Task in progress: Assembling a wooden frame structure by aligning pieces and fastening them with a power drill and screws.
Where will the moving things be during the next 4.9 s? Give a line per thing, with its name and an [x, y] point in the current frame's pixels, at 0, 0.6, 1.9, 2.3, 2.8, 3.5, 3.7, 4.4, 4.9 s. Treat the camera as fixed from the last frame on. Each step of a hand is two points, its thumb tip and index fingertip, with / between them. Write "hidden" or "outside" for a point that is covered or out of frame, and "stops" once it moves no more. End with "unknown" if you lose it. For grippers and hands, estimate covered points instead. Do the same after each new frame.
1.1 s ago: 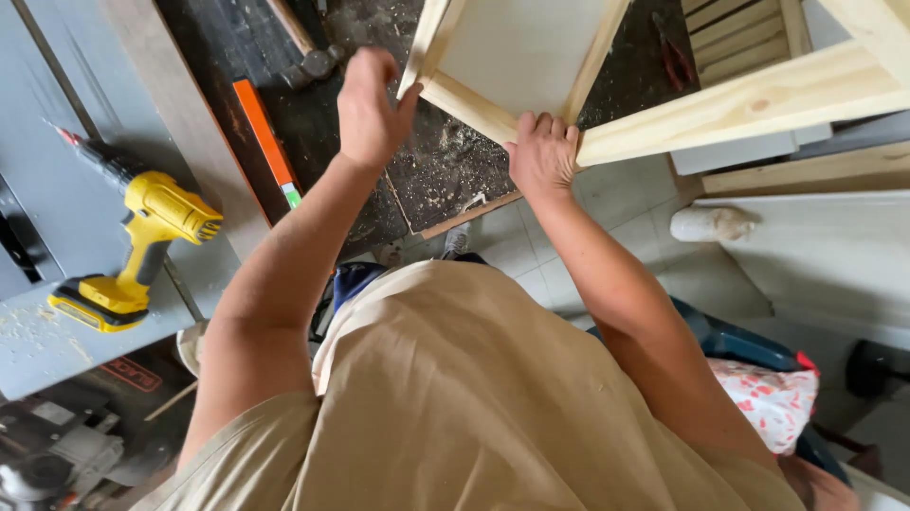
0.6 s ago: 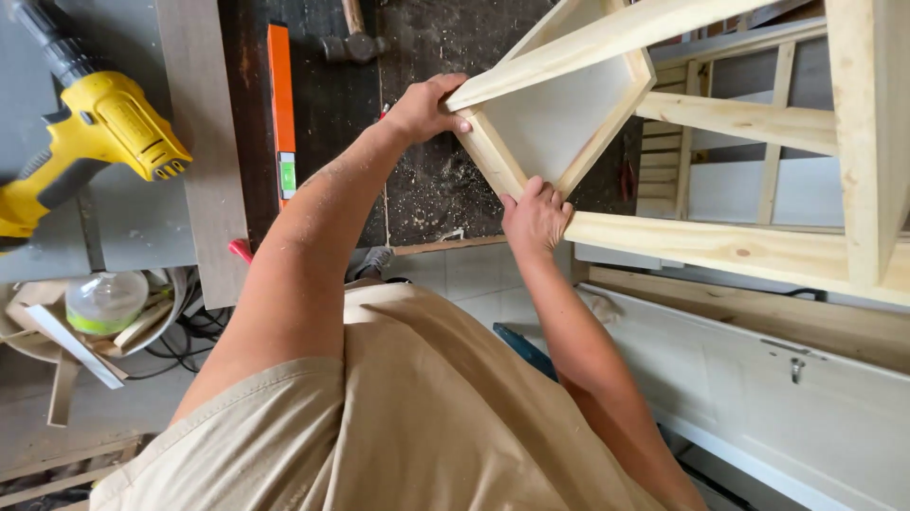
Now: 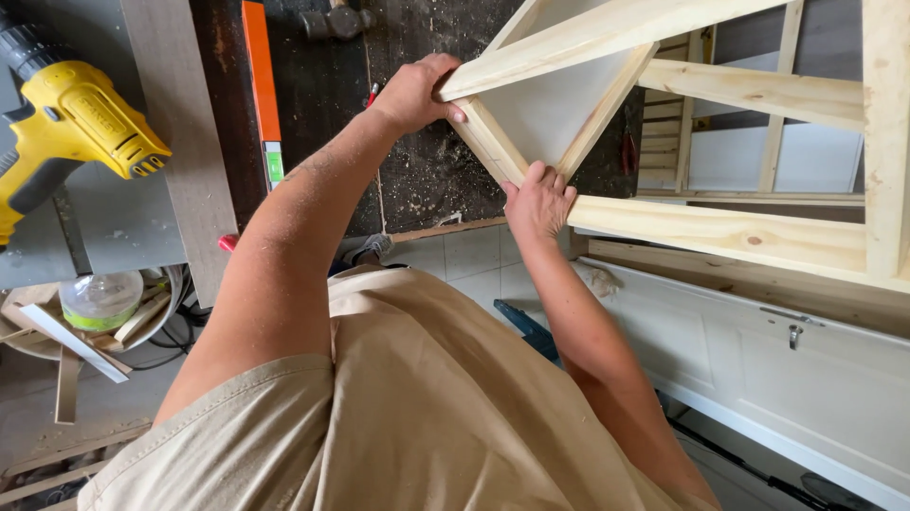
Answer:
wood-framed white panel: [552, 88] [552, 94] [545, 101] [552, 116] [543, 118] [539, 114] [540, 112] [551, 116] [558, 116]
left hand: [464, 121]/[462, 76] [447, 127]/[459, 79] [454, 126]/[452, 83] [453, 122]/[437, 86] [472, 150]/[497, 139] [475, 149]/[486, 138] [476, 149]/[485, 136] [492, 153]/[495, 137] [493, 179]/[535, 139]
right hand: [502, 184]/[533, 176] [503, 185]/[533, 176] [519, 194]/[532, 178] [517, 213]/[543, 202] [499, 228]/[520, 213] [489, 234]/[507, 229] [488, 235]/[511, 225] [481, 226]/[506, 212] [477, 237]/[495, 228]

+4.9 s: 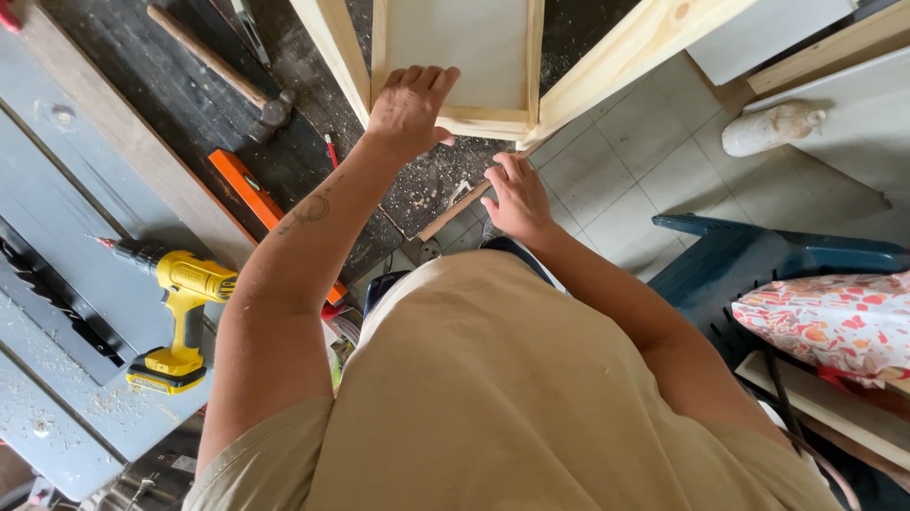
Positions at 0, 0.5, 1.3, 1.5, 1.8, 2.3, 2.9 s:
wood-framed white panel: [456, 43] [455, 45] [443, 23] [458, 21] [460, 28] [460, 20] [459, 0]
left hand: [449, 142]/[451, 80] [431, 131]/[475, 104] [439, 121]/[469, 96] [408, 117]/[419, 95] [395, 116]/[406, 99] [402, 105]/[410, 95] [389, 76]/[404, 57]
right hand: [485, 196]/[492, 178] [508, 168]/[529, 151] [524, 153]/[534, 158] [501, 142]/[501, 129] [500, 108]/[497, 113] [496, 114]/[493, 105] [511, 81]/[499, 56]

